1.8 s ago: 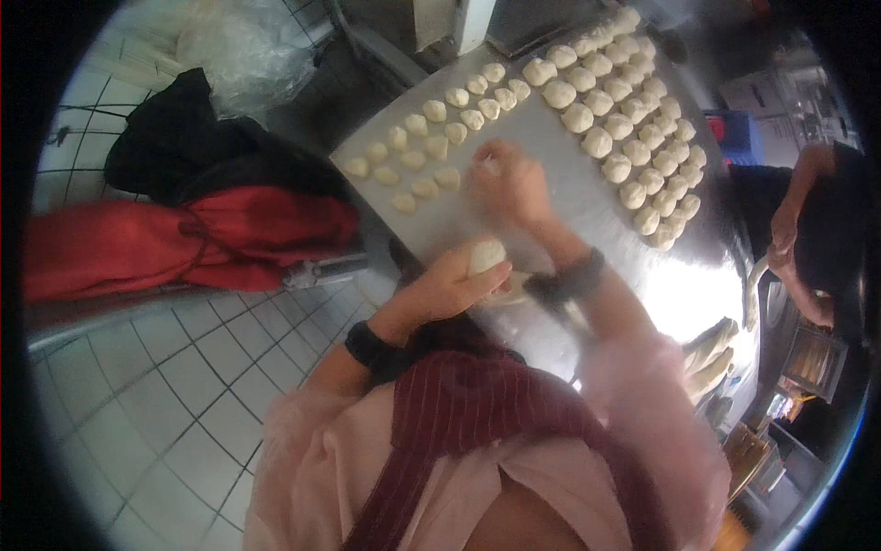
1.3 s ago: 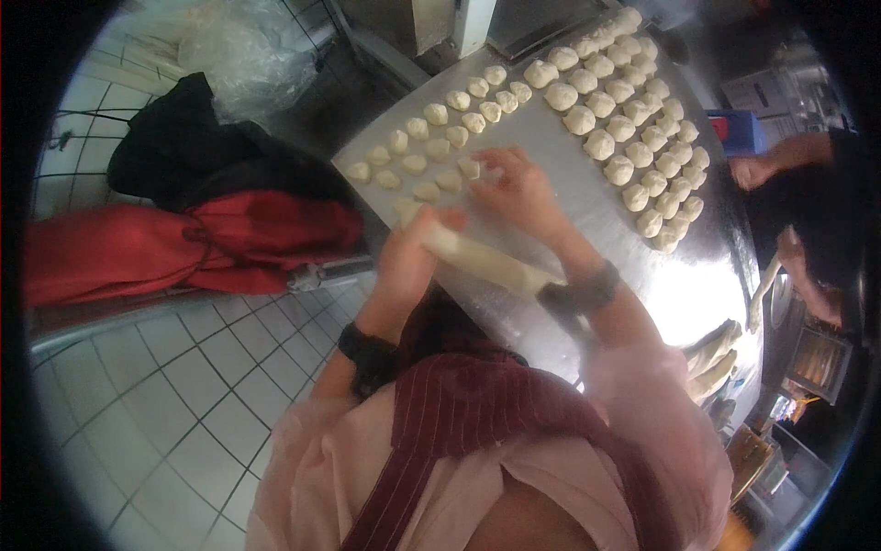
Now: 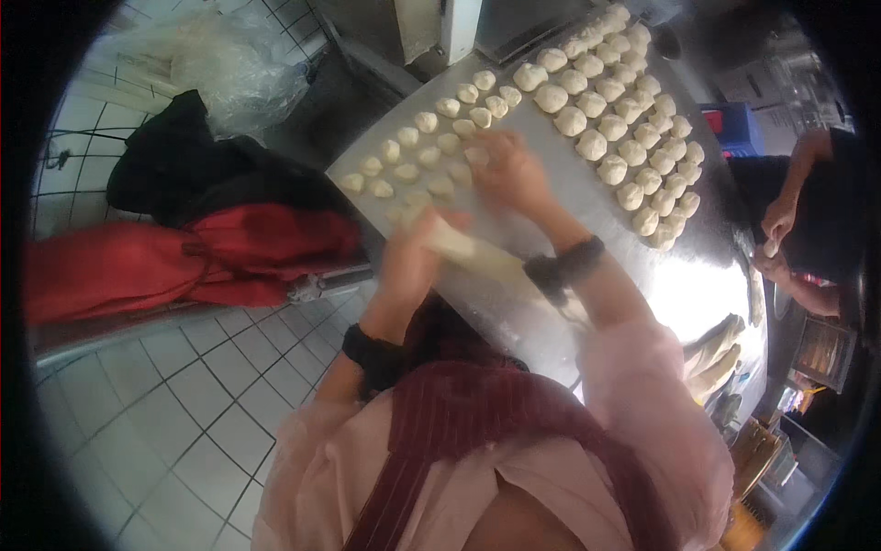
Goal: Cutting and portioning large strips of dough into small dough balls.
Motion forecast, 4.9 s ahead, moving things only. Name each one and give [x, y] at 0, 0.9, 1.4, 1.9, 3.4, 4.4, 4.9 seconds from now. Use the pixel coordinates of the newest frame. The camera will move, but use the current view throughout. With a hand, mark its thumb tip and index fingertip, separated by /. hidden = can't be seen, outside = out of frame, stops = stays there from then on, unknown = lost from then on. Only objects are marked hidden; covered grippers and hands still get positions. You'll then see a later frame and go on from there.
long dough rope: [496, 264] [524, 280] [504, 271] [531, 276] [535, 273] [524, 290] [554, 289]
small dough ball: hidden [487, 205] [490, 139] stops
small dough ball: hidden hidden hidden [468, 208] [510, 125] stops
small dough ball: hidden hidden hidden hidden [479, 200] [521, 110] [529, 115]
left hand: [432, 212]/[449, 213] [498, 245]/[504, 233] [408, 214]/[423, 226] [487, 215]/[463, 162] [494, 211]/[477, 153] [444, 253]/[447, 270] [485, 224]/[487, 199]
right hand: [482, 167]/[479, 140] [476, 209]/[475, 195] [492, 148]/[486, 128] [471, 236]/[464, 192] [473, 232]/[467, 183] [519, 119]/[513, 102] [622, 260]/[632, 243]

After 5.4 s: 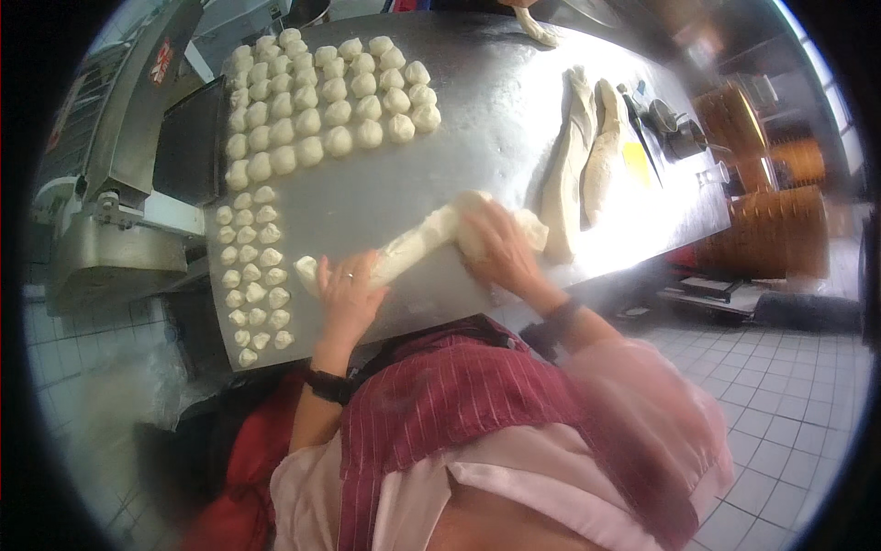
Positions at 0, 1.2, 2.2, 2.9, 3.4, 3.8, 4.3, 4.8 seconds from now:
long dough rope: [432, 231] [489, 267] [465, 264] [433, 261] [448, 265] [419, 268] [440, 269] [465, 267]
thick dough strip: [569, 163] [569, 163] [569, 163] [569, 163] [569, 163] [569, 163] [564, 168] [557, 147]
left hand: [386, 288]/[374, 254] [443, 275]/[468, 242] [412, 232]/[396, 212] [345, 239]/[331, 223] [361, 258]/[347, 230] [485, 270]/[489, 229] [499, 291]/[508, 275] [564, 270]/[570, 252]
right hand: [472, 259]/[470, 220] [597, 273]/[590, 256] [606, 241]/[590, 225] [395, 251]/[390, 222] [436, 222]/[442, 190] [544, 225]/[582, 195] [542, 204]/[568, 183] [601, 253]/[612, 227]

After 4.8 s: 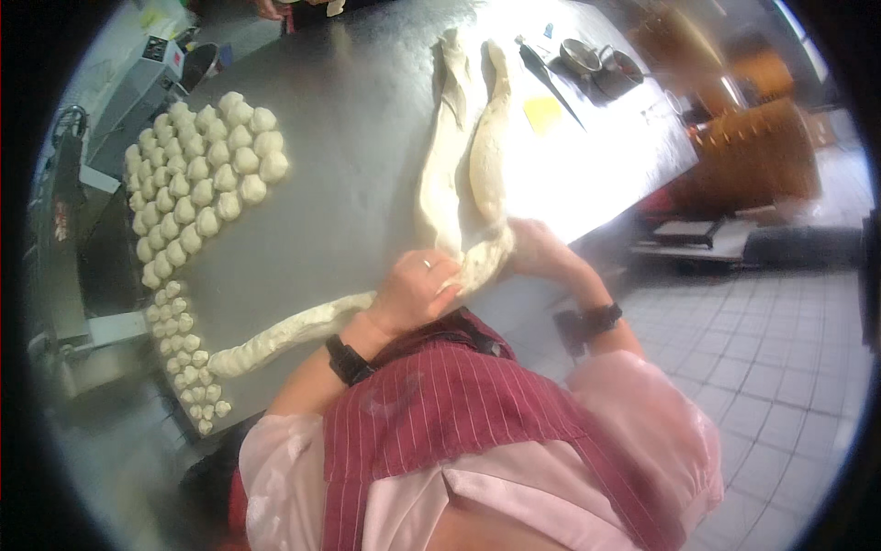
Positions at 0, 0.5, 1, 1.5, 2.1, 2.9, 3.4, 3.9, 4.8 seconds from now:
long dough rope: [350, 309] [382, 293] [342, 315] [340, 317] [349, 322] [411, 277] [388, 291] [355, 307] [304, 347]
yellow dough scraper: [542, 113] [542, 113] [549, 123] [538, 278] [380, 193] [514, 131] [565, 105] stops
left hand: [454, 288]/[454, 267] [473, 254]/[450, 223] [253, 320]/[255, 304] [266, 295]/[274, 277] [309, 296]/[314, 276] [443, 213]/[426, 177] [540, 230]/[543, 199] [258, 315]/[242, 310] [257, 373]/[294, 362]
right hand: [520, 243]/[528, 208] [520, 162]/[519, 125] [536, 138]/[544, 112] [544, 264]/[540, 261] [397, 178]/[393, 174] [541, 142]/[533, 120] [572, 139]/[564, 136] [484, 225]/[471, 203] [327, 339]/[299, 329]

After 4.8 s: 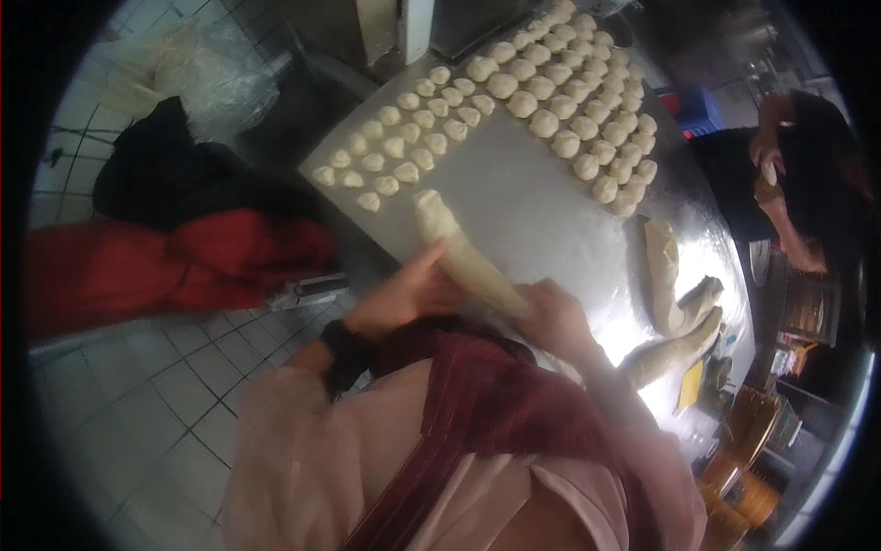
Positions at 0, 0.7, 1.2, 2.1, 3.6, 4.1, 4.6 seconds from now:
long dough rope: [498, 292] [517, 324] [505, 323] [492, 320] [517, 321] stops
large dough ball: hidden [479, 245] [458, 253] [404, 223] stops
large dough ball: hidden hidden hidden hidden [483, 242] [478, 170] [456, 182]
left hand: [441, 241]/[457, 273] [493, 273]/[484, 238] [487, 283]/[478, 246] [438, 264]/[433, 245] [495, 261]/[487, 224] [487, 271]/[485, 266] [468, 235]/[471, 221]
right hand: [521, 316]/[520, 285] [480, 277]/[469, 217] [449, 268]/[440, 236] [452, 268]/[434, 218] [475, 274]/[468, 228] [472, 186]/[472, 151] [482, 264]/[469, 217]

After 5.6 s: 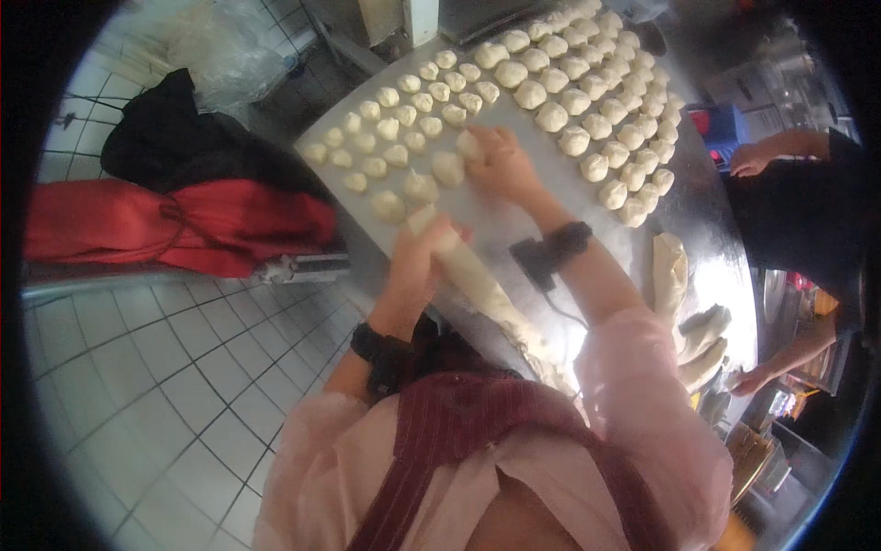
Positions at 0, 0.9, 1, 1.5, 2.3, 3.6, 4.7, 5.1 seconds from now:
long dough rope: [493, 300] [523, 338] [505, 323] [506, 312] [515, 333] [502, 362] [524, 358] [503, 351]
large dough ball: hidden [515, 153] [505, 139] [495, 133] stops
large dough ball: hidden hidden hidden hidden [530, 130] [516, 116] stops
large dough ball: hidden hidden hidden hidden hidden [464, 217] [411, 233] [411, 233]
large dough ball: hidden hidden hidden hidden hidden hidden [514, 269] [472, 211]
left hand: [436, 218]/[447, 220] [527, 294]/[525, 291] [491, 265]/[490, 264] [475, 233]/[479, 225] [510, 281]/[508, 280] [507, 324]/[504, 314] [536, 319]/[540, 302] [490, 293]/[486, 292]
right hand: [470, 165]/[475, 128] [499, 173]/[513, 148] [497, 150]/[507, 120] [503, 237]/[498, 198] [520, 138]/[534, 111] [458, 242]/[465, 208] [501, 287]/[509, 249] [475, 219]/[475, 189]

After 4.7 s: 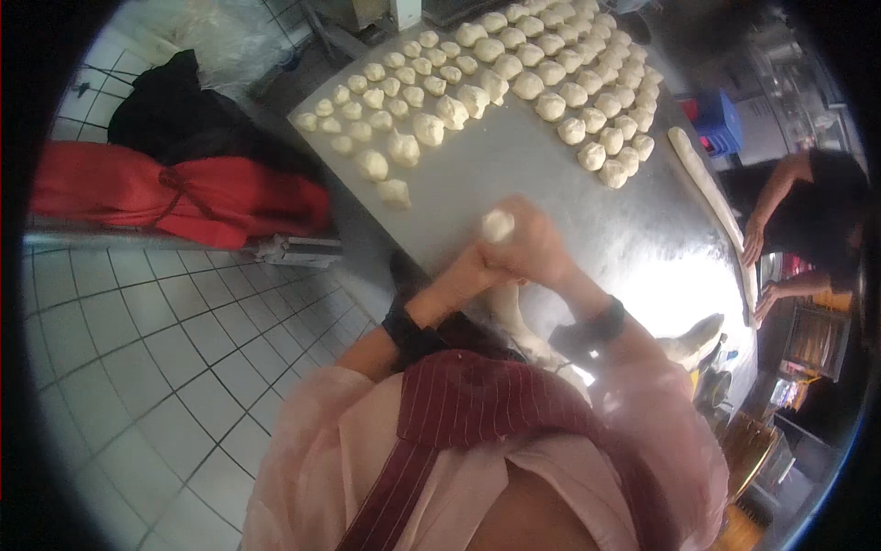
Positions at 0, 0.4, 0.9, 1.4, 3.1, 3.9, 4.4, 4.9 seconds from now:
long dough rope: [509, 317] [488, 309] [490, 303] [524, 295] [536, 258] [486, 264] [536, 272] [554, 297]
large dough ball: [497, 225] [456, 172] [426, 177] stops
large dough ball: hidden hidden hidden hidden [512, 182] [455, 157] stops
large dough ball: hidden hidden hidden hidden hidden hidden [504, 198] [526, 141]
left hand: [520, 275]/[525, 261] [473, 249]/[470, 249] [465, 244]/[472, 247] [515, 209]/[518, 215] [511, 215]/[515, 180] [459, 214]/[462, 211] [513, 207]/[497, 164] [529, 269]/[527, 265]
right hand: [484, 242]/[492, 207] [459, 180]/[458, 151] [488, 248]/[487, 208] [541, 382]/[557, 355] [490, 214]/[491, 186] [455, 171]/[454, 138] [490, 236]/[490, 196] [513, 158]/[524, 129]

